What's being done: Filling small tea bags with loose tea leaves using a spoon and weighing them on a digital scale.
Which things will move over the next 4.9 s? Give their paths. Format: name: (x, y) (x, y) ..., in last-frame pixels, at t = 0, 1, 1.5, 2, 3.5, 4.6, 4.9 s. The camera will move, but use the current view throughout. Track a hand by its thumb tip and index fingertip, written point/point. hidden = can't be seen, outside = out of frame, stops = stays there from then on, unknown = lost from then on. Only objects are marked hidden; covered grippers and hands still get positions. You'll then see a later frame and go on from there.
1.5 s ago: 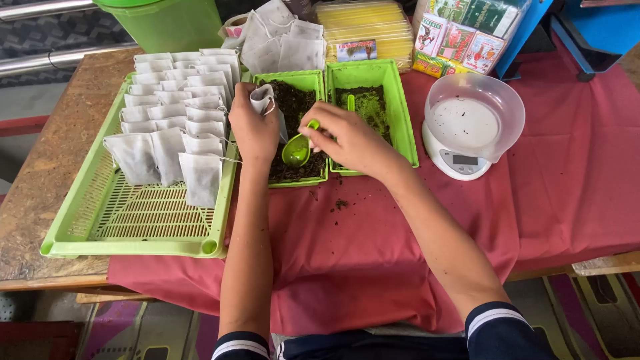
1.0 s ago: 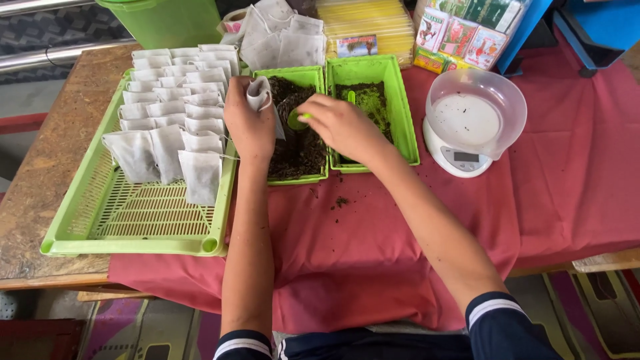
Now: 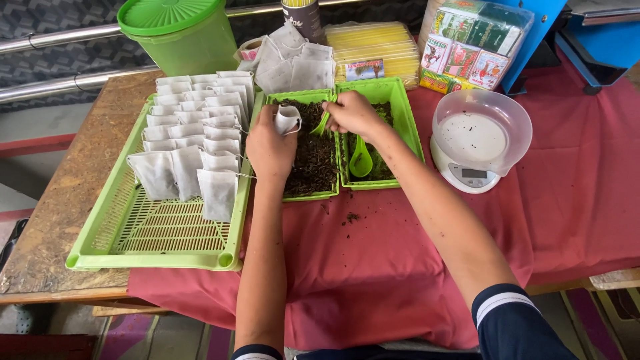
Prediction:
white tea bag: (287, 122) (310, 134) (309, 133) (307, 136) (302, 132) (294, 123) (297, 125)
green plastic spoon: (322, 122) (341, 122) (320, 119) (317, 125) (335, 95) (322, 136) (336, 128)
left hand: (292, 125)/(279, 112) (316, 146)/(309, 122) (316, 138)/(307, 114) (315, 134)/(298, 101) (307, 130)/(295, 103) (296, 129)/(291, 102) (294, 136)/(293, 107)
right hand: (327, 106)/(326, 114) (359, 99)/(353, 108) (327, 114)/(320, 113) (323, 130)/(311, 122) (353, 101)/(348, 87) (324, 130)/(324, 127) (343, 113)/(341, 126)

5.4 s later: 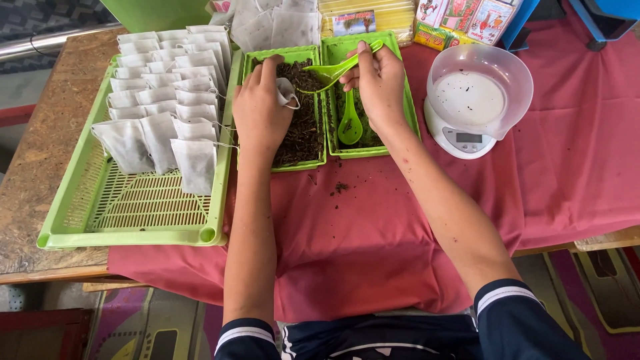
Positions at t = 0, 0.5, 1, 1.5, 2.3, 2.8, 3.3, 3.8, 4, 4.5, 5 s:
white tea bag: (286, 94) (287, 101) (277, 97) (264, 88) (257, 88) (279, 94) (318, 47) (317, 47) (318, 44) (326, 60) (315, 65)
green plastic spoon: (338, 69) (308, 79) (301, 70) (308, 95) (303, 119) stops
left hand: (288, 102)/(280, 65) (295, 105)/(289, 60) (294, 82)/(278, 53) (268, 70)/(265, 55) (251, 66)/(256, 53) (269, 60)/(271, 50) (309, 73)/(307, 60) (301, 69)/(296, 71) (319, 78)/(314, 72) (314, 76)/(311, 67) (302, 73)/(300, 76)
right hand: (360, 46)/(352, 59) (313, 80)/(304, 73) (317, 86)/(307, 68) (315, 77)/(321, 41) (300, 98)/(302, 73) (291, 135)/(289, 112) (328, 76)/(322, 65) (321, 71)/(320, 62) (322, 72)/(321, 65) (324, 70)/(325, 68) (325, 68)/(323, 62)

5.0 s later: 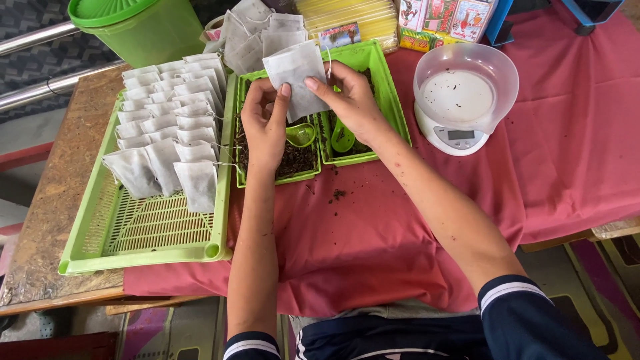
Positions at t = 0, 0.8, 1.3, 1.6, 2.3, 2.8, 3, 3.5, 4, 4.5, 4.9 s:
white tea bag: (298, 80) (283, 59) (296, 53) (296, 53) (289, 52) stops
left hand: (286, 88)/(285, 91) (295, 87)/(296, 90) (293, 89)/(288, 81) (291, 87)/(288, 80) (287, 81)/(283, 78) (282, 79)/(278, 75) stops
right hand: (308, 82)/(306, 76) (302, 93)/(303, 86) (311, 84)/(310, 75) (310, 85)/(310, 74) (531, 118)/(539, 110) (470, 138)/(492, 112) (471, 138)/(492, 111) (471, 140)/(492, 113) (485, 132)/(493, 115) stops

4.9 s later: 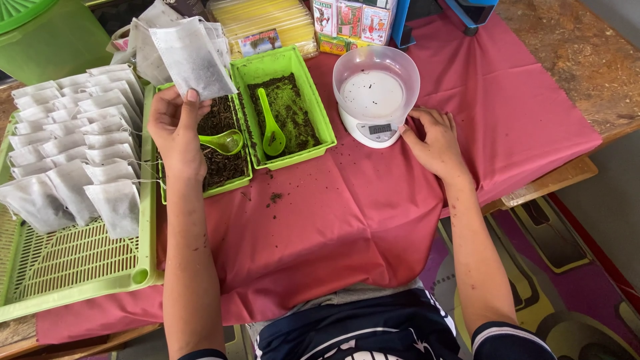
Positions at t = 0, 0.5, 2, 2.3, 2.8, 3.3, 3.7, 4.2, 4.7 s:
white tea bag: (194, 59) (246, 60) (364, 58) (364, 58) (364, 58) (364, 58) (364, 58) (366, 58) (367, 33)
left hand: (192, 91)/(188, 87) (245, 93)/(241, 80) (325, 34)/(322, 17) (330, 37)/(325, 24) (344, 45)/(343, 33) (350, 46)/(347, 37) (351, 46)/(349, 36) (351, 44)/(346, 60) (348, 34)/(350, 40)
right hand: (400, 127)/(404, 113) (435, 96)/(426, 87) (411, 16)/(397, 19) (408, 13)/(379, 26) (406, 21)/(376, 37) (408, 22)/(381, 35) (409, 23)/(383, 35) (397, 30)/(378, 45) (403, 19)/(388, 24)

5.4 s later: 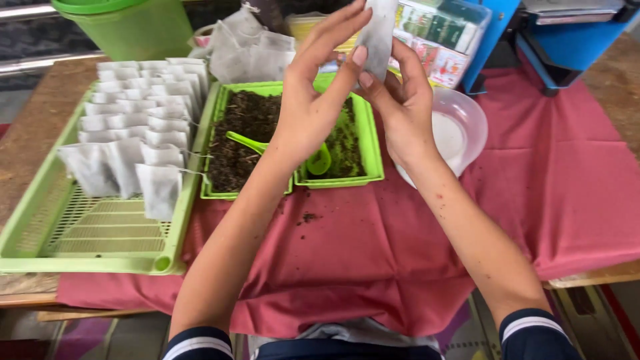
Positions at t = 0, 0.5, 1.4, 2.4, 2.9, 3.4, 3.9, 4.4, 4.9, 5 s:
white tea bag: (376, 35) (304, 72) (276, 81) (282, 85) (266, 86) (268, 85) (279, 83) (282, 85) stops
left hand: (362, 53)/(371, 15) (325, 68)/(330, 31) (263, 101)/(244, 64) (274, 105)/(275, 109) (268, 107)/(265, 95) (272, 108)/(272, 96) (276, 110)/(277, 106) (266, 106)/(266, 99) stops
right hand: (365, 74)/(378, 40) (293, 96)/(319, 69) (273, 92)/(310, 62) (282, 120)/(279, 107) (289, 109)/(286, 108) (281, 117)/(280, 110) (289, 106)/(289, 99) (291, 104)/(290, 102) stops

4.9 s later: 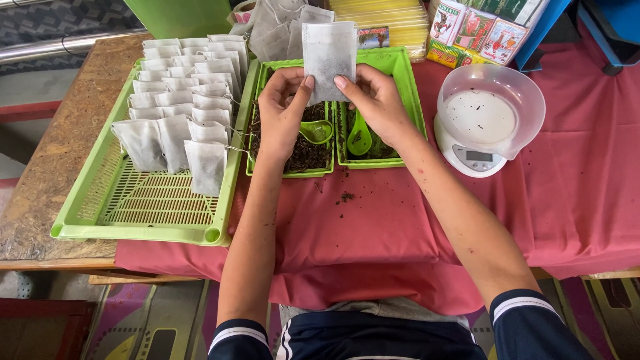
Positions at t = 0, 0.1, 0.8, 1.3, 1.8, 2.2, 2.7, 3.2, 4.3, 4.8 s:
white tea bag: (329, 62) (329, 63) (328, 65) (328, 62) (330, 62) (328, 59) (311, 57) (318, 59) (332, 54) (343, 64)
left hand: (311, 81)/(310, 76) (311, 80)/(311, 76) (311, 77)/(311, 73) (312, 77)/(311, 73) (322, 82)/(318, 74) (330, 89)/(325, 87) (320, 83)/(311, 86) (320, 82)/(318, 81) (325, 86)/(324, 88) (329, 92)/(327, 87)
right hand: (337, 81)/(334, 79) (338, 81)/(335, 80) (336, 82)/(334, 84) (336, 80)/(335, 81) (337, 80)/(335, 82) (337, 79)/(334, 79) (333, 85)/(331, 81) (333, 87)/(331, 80) (335, 77)/(333, 80) (345, 70)/(342, 72)

